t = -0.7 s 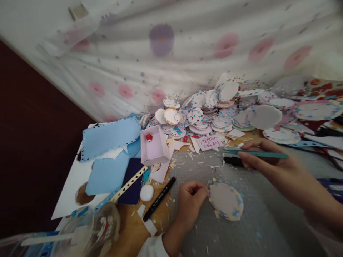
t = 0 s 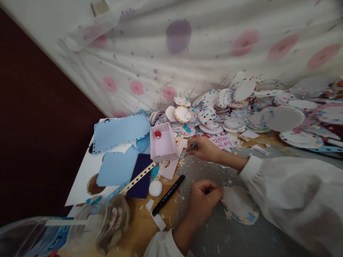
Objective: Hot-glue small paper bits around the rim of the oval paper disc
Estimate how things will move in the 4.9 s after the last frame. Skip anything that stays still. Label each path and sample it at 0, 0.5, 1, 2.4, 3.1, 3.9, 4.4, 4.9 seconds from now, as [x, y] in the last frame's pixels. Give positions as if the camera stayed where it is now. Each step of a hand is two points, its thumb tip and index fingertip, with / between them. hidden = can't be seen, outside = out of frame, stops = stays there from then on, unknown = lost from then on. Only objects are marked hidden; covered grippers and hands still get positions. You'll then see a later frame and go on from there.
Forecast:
teal tweezers: [191, 148] [222, 141] [276, 177] [271, 190] [285, 190] [227, 211] [225, 211] [227, 215]
blue hot glue gun: outside outside outside outside outside hidden hidden [284, 170]
left hand: [221, 191]/[222, 198] [226, 189]/[222, 199] [226, 185]/[222, 189] [227, 184]/[227, 190] [225, 182]/[228, 191] [221, 187]/[225, 204] [221, 188]/[223, 203] [226, 193]/[223, 208]
right hand: [182, 151]/[180, 146] [206, 145]/[212, 147] [257, 176]/[263, 180] [255, 187]/[263, 193] [263, 185]/[269, 193] unknown

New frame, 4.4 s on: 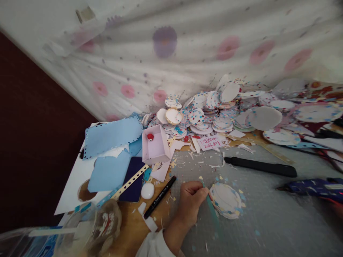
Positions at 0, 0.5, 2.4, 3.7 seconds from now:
teal tweezers: [212, 210] [214, 213] [217, 218] hidden
blue hot glue gun: hidden [266, 168] [259, 183] [258, 185]
left hand: [208, 188]/[211, 203] [213, 192]/[211, 207] [218, 198]/[206, 209] unknown

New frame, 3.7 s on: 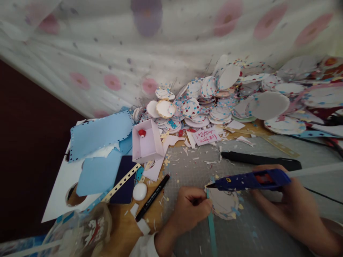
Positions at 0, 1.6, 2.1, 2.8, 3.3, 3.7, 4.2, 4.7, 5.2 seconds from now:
teal tweezers: hidden [211, 223] [236, 249] [311, 207] [263, 197] [260, 198] [257, 198] [265, 200] [269, 194]
blue hot glue gun: [256, 180] hidden [331, 184] stops

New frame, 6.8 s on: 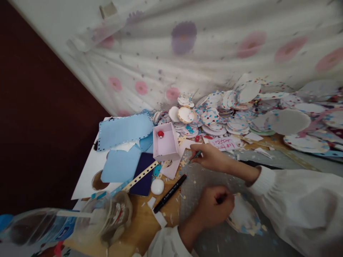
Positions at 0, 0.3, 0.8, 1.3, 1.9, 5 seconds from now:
teal tweezers: [195, 156] [192, 158] [219, 150] [272, 181] [264, 191] [221, 212]
left hand: [233, 199]/[229, 206] [232, 201]/[231, 207] [235, 197]/[231, 205] [230, 186]/[223, 196] [226, 178]/[221, 183] [227, 182]/[222, 202]
right hand: [187, 158]/[188, 155] [183, 160]/[184, 157] [207, 152]/[218, 153] [254, 176]/[261, 183] [250, 187]/[255, 194] unknown

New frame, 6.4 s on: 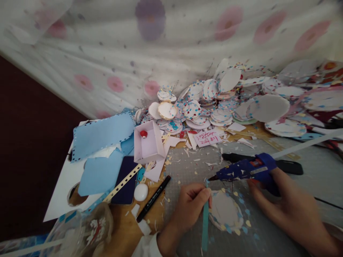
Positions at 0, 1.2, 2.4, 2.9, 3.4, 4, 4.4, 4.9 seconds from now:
teal tweezers: [206, 218] [204, 218] outside [283, 190] [261, 189] [259, 189] [257, 190] [261, 190]
blue hot glue gun: [249, 170] hidden [330, 184] stops
left hand: [213, 186]/[208, 208] [211, 186]/[207, 208] [239, 195]/[229, 225] [217, 203]/[206, 215] [215, 204]/[205, 214] stops

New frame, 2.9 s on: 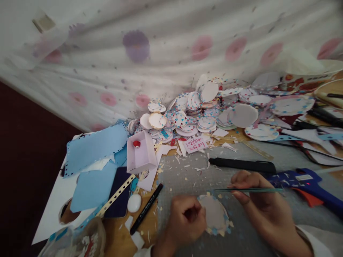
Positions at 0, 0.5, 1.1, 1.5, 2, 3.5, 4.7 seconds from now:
teal tweezers: [249, 190] [235, 190] [235, 191] [234, 192] [236, 192] [199, 175] hidden
left hand: [204, 208]/[195, 220] [203, 209]/[194, 220] [203, 209]/[195, 220] [201, 209]/[194, 220] [201, 208]/[195, 218] [208, 210]/[201, 221] [198, 195]/[200, 195]
right hand: [232, 187]/[238, 193] [222, 191]/[226, 194] [221, 191]/[226, 196] [219, 192]/[224, 197] [221, 191]/[226, 196] [192, 176]/[195, 177] unknown

